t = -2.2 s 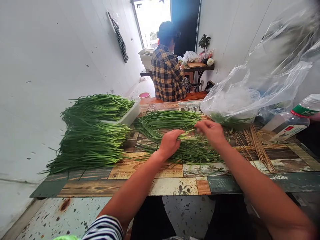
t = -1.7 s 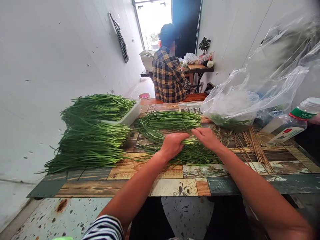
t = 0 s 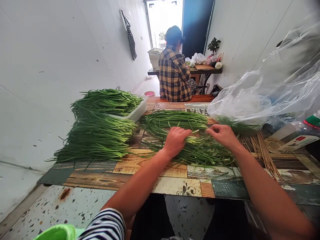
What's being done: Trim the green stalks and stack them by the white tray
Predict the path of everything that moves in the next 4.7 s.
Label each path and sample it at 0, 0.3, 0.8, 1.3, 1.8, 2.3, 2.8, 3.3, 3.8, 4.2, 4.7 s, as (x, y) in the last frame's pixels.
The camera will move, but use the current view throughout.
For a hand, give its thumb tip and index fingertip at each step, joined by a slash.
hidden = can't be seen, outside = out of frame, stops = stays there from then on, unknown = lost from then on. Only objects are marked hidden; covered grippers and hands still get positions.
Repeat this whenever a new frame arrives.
bunch of green stalks: (163, 135) (165, 134) (165, 134) (163, 132) (158, 131) (162, 133) (167, 134) (165, 133) (166, 134) (163, 134) (159, 133)
left hand: (186, 136)/(191, 134) (185, 138)/(191, 135) (184, 138)/(191, 135) (185, 136)/(191, 134) (177, 132)/(184, 126) (187, 135)/(192, 130) (188, 140)/(193, 140) (189, 138)/(192, 135) (190, 138)/(192, 137) (182, 134)/(188, 133) (179, 129)/(181, 126)
right hand: (205, 129)/(210, 136) (195, 134)/(196, 136) (199, 132)/(200, 135) (197, 136)/(198, 142) (209, 127)/(206, 125) (200, 135)/(198, 137) (193, 135)/(200, 144) (204, 129)/(204, 135) (201, 132)/(203, 137) (206, 129)/(205, 128) (206, 127)/(205, 128)

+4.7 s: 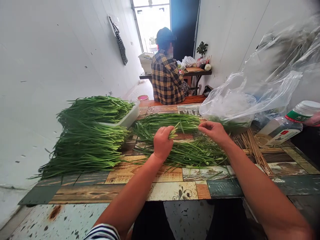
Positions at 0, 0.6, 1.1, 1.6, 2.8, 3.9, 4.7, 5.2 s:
bunch of green stalks: (151, 137) (151, 136) (159, 139) (158, 139) (150, 135) (157, 141) stops
left hand: (172, 131)/(174, 128) (170, 132)/(174, 126) (181, 140)/(186, 137) (178, 141)/(184, 140) (168, 133)/(172, 128) (178, 140)/(183, 139) (178, 140)/(184, 138) (176, 135)/(182, 133)
right hand: (199, 127)/(198, 128) (205, 122)/(205, 123) (187, 137)/(188, 137) (189, 139)/(188, 140) (196, 128)/(196, 129) (191, 135)/(191, 131) (189, 130)/(189, 133) (202, 122)/(205, 132)

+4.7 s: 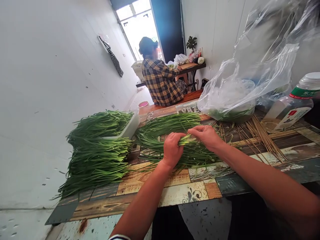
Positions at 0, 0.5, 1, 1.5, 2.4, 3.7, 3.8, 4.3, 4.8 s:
left hand: (180, 141)/(186, 138) (177, 137)/(182, 133) (173, 134)/(174, 130) (181, 139)/(187, 130) (180, 137)/(183, 137) (173, 135)/(176, 130) (174, 135)/(177, 130) (185, 139)/(188, 139) (185, 140)/(188, 143)
right hand: (189, 129)/(190, 132) (202, 118)/(207, 128) (199, 122)/(198, 124) (194, 135)/(191, 134) (201, 121)/(205, 126) (198, 127)/(197, 127) (197, 130)/(196, 129) (190, 137)/(191, 138) (193, 138)/(191, 138)

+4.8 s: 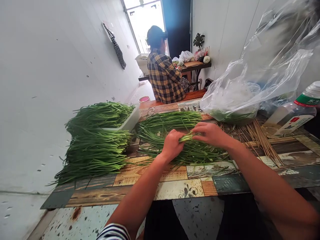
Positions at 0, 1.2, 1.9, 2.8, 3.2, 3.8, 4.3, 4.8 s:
bunch of green stalks: (161, 142) (154, 139) (162, 140) (162, 140) (161, 140) (160, 140) (157, 138) (156, 138)
left hand: (185, 138)/(187, 140) (175, 130)/(177, 128) (185, 136)/(189, 133) (183, 135)/(187, 134) (184, 135)/(188, 135) (182, 134)/(186, 132) (179, 132)/(180, 128) (176, 130)/(178, 126)
right hand: (193, 136)/(191, 136) (197, 125)/(195, 127) (193, 133)/(192, 130) (194, 133)/(192, 130) (193, 132)/(191, 135) (204, 123)/(210, 126) (211, 122)/(212, 124) (211, 121)/(212, 122)

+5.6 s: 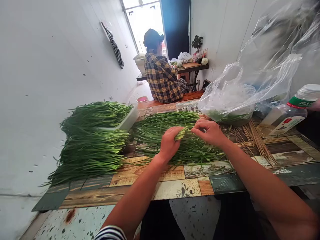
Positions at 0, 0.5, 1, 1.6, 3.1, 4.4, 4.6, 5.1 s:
left hand: (182, 134)/(185, 130) (185, 132)/(185, 132) (185, 133)/(184, 134) (186, 134)/(185, 135) (175, 127)/(175, 127) (181, 137)/(188, 134) (183, 136)/(188, 136) (186, 134)/(190, 131)
right hand: (192, 130)/(196, 135) (186, 133)/(185, 133) (198, 126)/(194, 121) (191, 126)/(190, 130) (189, 136)/(192, 135) (193, 125)/(192, 127) (201, 121)/(199, 122) (194, 125)/(197, 132)

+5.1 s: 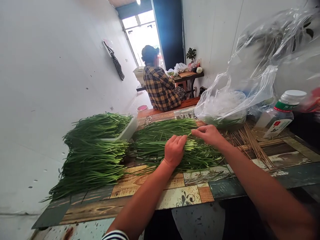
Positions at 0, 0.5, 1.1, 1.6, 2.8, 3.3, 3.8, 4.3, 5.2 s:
bunch of green stalks: (162, 147) (162, 147) (149, 142) (148, 144) (156, 145) (155, 145) (158, 146) stops
left hand: (183, 141)/(187, 137) (181, 144)/(187, 138) (163, 128)/(163, 128) (165, 129)/(165, 124) (179, 135)/(182, 133) (179, 136)/(179, 142) (180, 140)/(184, 140) (180, 136)/(182, 141) (181, 138)/(183, 134)
right hand: (191, 131)/(194, 138) (192, 133)/(190, 136) (185, 140)/(185, 140) (185, 137)/(187, 139) (184, 130)/(184, 131) (190, 134)/(197, 141) (187, 135)/(192, 140) (194, 128)/(198, 133) (187, 133)/(190, 137)

